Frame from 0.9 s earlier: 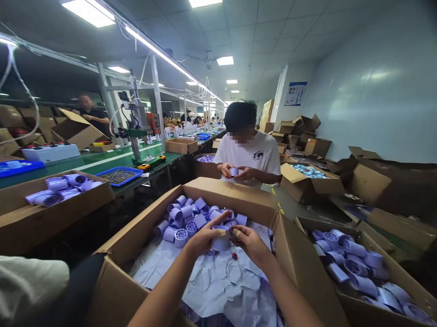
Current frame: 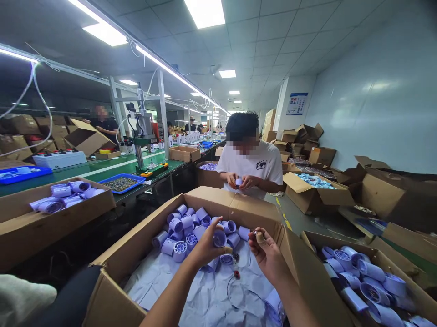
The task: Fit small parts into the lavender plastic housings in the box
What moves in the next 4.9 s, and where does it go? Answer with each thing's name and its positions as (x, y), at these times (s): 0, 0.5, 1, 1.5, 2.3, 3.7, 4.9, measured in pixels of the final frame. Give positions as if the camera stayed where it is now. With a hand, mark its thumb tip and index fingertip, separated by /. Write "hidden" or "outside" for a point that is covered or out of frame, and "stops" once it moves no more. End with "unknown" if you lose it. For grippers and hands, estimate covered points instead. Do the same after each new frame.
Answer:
lavender plastic housing: (218, 237) (216, 234) (218, 234) (225, 241) (226, 242) (230, 249) (261, 230)
small wired circuit board: (258, 237) (234, 256) (230, 258) (233, 247) (228, 243) hidden hidden
left hand: (230, 251)/(221, 218) (224, 242)/(219, 226) (226, 240)/(221, 226) (225, 243)/(230, 234) (225, 242)/(229, 238) (230, 251)/(237, 246) (211, 236)/(209, 227)
right hand: (258, 235)/(255, 232) (235, 255)/(231, 250) (229, 257)/(225, 253) (232, 244)/(229, 240) (228, 246)/(227, 248) (237, 253)/(227, 238) (271, 226)/(268, 229)

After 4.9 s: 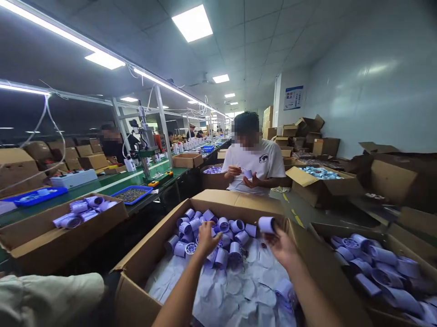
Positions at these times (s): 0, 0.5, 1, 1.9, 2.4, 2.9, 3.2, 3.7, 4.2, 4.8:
lavender plastic housing: hidden hidden (220, 245) (229, 249) (228, 247) (219, 232) (220, 230) (222, 233) (221, 232) (229, 237)
small wired circuit board: hidden hidden (246, 256) (239, 240) (244, 236) (255, 230) (245, 240) (235, 248) (238, 247) (238, 238)
left hand: (219, 235)/(216, 227) (221, 269)/(217, 252) (216, 260)/(219, 243) (225, 244)/(235, 229) (225, 241)/(236, 230) (226, 238)/(220, 217) (227, 236)/(220, 223) (231, 236)/(221, 225) (230, 236)/(220, 224) (231, 240)/(231, 227)
right hand: (275, 219)/(273, 223) (239, 245)/(241, 246) (250, 261)/(243, 258) (240, 238)/(239, 236) (245, 234)/(242, 231) (255, 227)/(252, 223) (245, 238)/(242, 235) (233, 248)/(230, 245) (235, 245)/(232, 243) (235, 238)/(234, 234)

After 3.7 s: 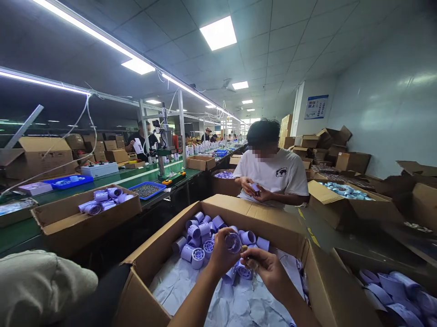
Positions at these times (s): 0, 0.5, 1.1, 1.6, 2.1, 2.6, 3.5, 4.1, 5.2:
lavender plastic housing: (232, 243) (232, 241) (240, 248) (243, 251) (246, 250) (248, 255) (243, 255) (247, 250) hidden
small wired circuit board: (247, 263) (250, 261) (250, 252) (245, 251) hidden hidden hidden hidden hidden
left hand: (242, 248)/(232, 234) (240, 247)/(231, 232) (241, 252)/(243, 238) (244, 251)/(247, 243) (249, 252)/(248, 245) (248, 255)/(251, 249) (242, 261)/(251, 252) (247, 263)/(245, 235) (226, 240)/(226, 236)
right hand: (246, 261)/(242, 258) (248, 259)/(244, 256) (247, 251)/(246, 246) (242, 251)/(241, 249) (244, 248)/(251, 244) (244, 254)/(243, 240) (241, 258)/(240, 241) (244, 249)/(248, 243) (263, 248)/(264, 250)

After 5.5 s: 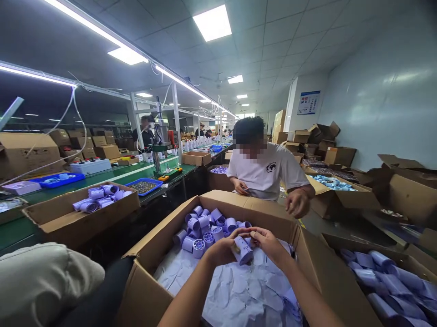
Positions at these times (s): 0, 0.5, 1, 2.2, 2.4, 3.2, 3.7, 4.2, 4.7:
lavender plastic housing: (242, 251) (230, 235) (231, 239) (233, 232) (233, 232) (235, 234) (237, 235) (240, 234) (245, 243)
small wired circuit board: (253, 236) (254, 240) (262, 236) (250, 251) (250, 251) (247, 241) (247, 241) (241, 238) hidden
left hand: (239, 243)/(248, 237) (224, 230)/(240, 220) (227, 232)/(240, 223) (239, 239)/(237, 224) (239, 237)/(235, 223) (242, 235)/(235, 222) (243, 235)/(239, 230) (240, 237)/(240, 232) (249, 245)/(247, 236)
right hand: (247, 231)/(243, 233) (253, 236)/(252, 238) (266, 235)/(262, 230) (245, 252)/(243, 247) (246, 250)/(243, 248) (248, 238)/(244, 237) (245, 239)/(243, 236) (240, 241)/(237, 239) (247, 243)/(249, 239)

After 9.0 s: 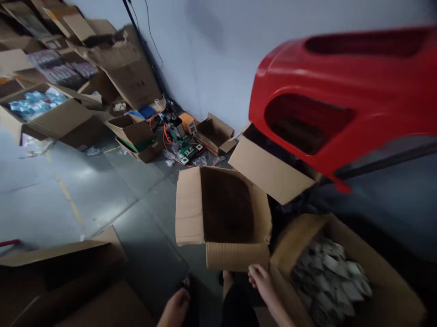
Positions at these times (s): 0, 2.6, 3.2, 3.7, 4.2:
left hand: (187, 304)/(189, 305) (225, 231)/(222, 235) (226, 230)/(223, 234) stops
right hand: (248, 264)/(243, 272) (238, 211)/(237, 209) (238, 216)/(235, 215) (239, 220)/(235, 218) (234, 226)/(234, 225)

